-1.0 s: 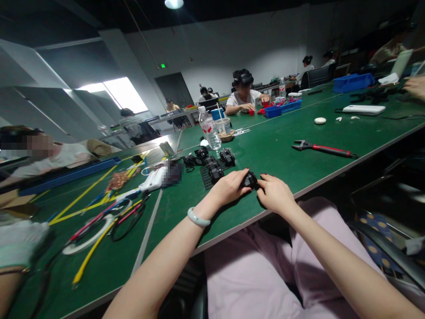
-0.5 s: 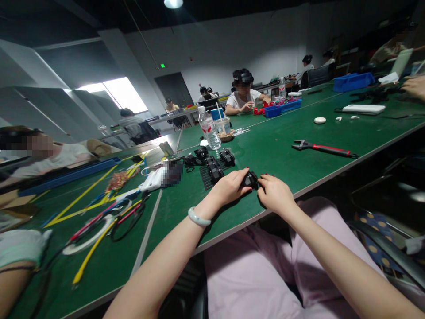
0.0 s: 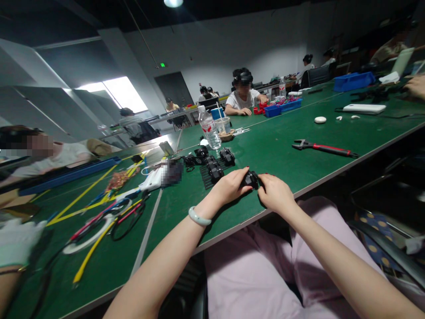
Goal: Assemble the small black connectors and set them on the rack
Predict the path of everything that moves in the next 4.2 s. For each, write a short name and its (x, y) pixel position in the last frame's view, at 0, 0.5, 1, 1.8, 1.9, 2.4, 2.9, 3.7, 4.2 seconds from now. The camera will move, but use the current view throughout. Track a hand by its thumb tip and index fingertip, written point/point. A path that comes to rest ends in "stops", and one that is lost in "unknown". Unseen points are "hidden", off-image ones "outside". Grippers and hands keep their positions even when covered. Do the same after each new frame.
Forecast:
small black connector body: (251, 179) (250, 179) (250, 179) (248, 178) (249, 177) (251, 176) (242, 180) (237, 180) (238, 180)
small black connector cap: hidden hidden hidden hidden hidden hidden (266, 186) (247, 177) (245, 180)
left hand: (251, 190)/(250, 169) (252, 190)/(250, 170) (252, 190)/(251, 169) (256, 188)/(246, 162) (258, 187)/(247, 162) (262, 185)/(248, 161) (248, 189)/(241, 162) (244, 189)/(237, 161) (243, 189)/(239, 161)
right hand: (261, 186)/(258, 178) (258, 181)/(254, 174) (257, 179)/(255, 180) (258, 178)/(255, 179) (258, 178)/(255, 179) (258, 178)/(255, 179) (265, 196)/(256, 178) (252, 181)/(239, 174) (250, 184)/(242, 177)

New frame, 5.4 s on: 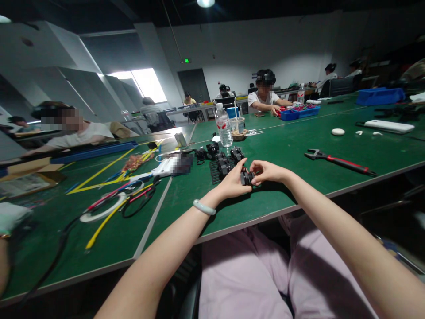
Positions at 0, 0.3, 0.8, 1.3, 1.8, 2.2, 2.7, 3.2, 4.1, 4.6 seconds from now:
left hand: (251, 188)/(249, 159) (251, 188)/(249, 159) (249, 188)/(247, 159) (248, 187)/(246, 159) (249, 188)/(245, 159) (248, 188)/(245, 159) (247, 187)/(244, 159) (247, 187)/(243, 158) (248, 187)/(244, 159) (249, 187)/(240, 157)

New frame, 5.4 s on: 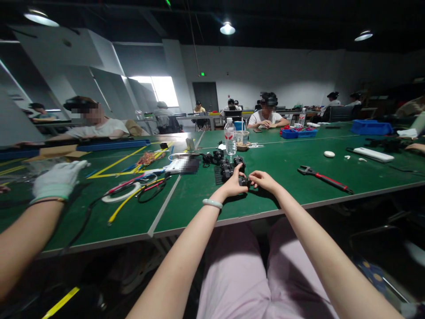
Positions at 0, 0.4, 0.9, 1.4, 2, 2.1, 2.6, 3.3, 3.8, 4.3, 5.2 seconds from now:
right hand: (249, 178)/(249, 179) (250, 189)/(249, 179) (249, 188)/(249, 179) (248, 183)/(248, 181) (248, 178)/(249, 186) (248, 177)/(248, 186) (248, 176)/(249, 185) (251, 188)/(250, 178) (249, 188)/(249, 179) (248, 185)/(247, 180) (249, 180)/(248, 183)

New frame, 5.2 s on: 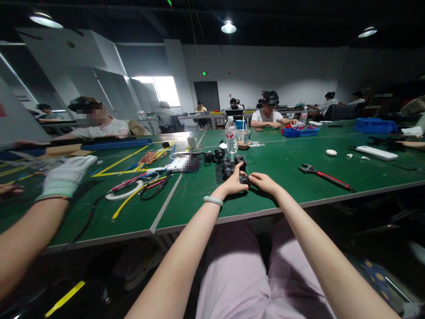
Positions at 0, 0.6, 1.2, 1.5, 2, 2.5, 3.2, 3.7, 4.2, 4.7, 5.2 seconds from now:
right hand: (250, 178)/(249, 182) (251, 186)/(249, 175) (250, 189)/(249, 176) (250, 188)/(249, 177) (249, 183)/(247, 178) (249, 181)/(247, 180) (250, 185)/(249, 176) (250, 186)/(249, 177) (250, 183)/(247, 178) (249, 182)/(247, 178) (249, 179)/(247, 180)

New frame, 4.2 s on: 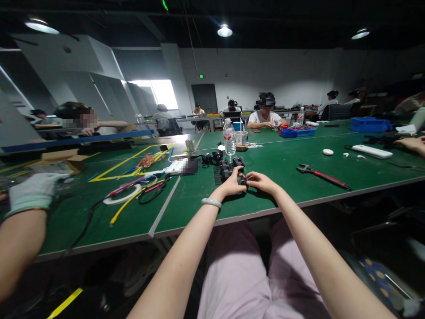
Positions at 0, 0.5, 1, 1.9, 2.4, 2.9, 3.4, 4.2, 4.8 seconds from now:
right hand: (248, 184)/(246, 179) (248, 182)/(246, 179) (248, 180)/(246, 181) (248, 177)/(251, 186) (248, 177)/(249, 182) (249, 186)/(247, 177) stops

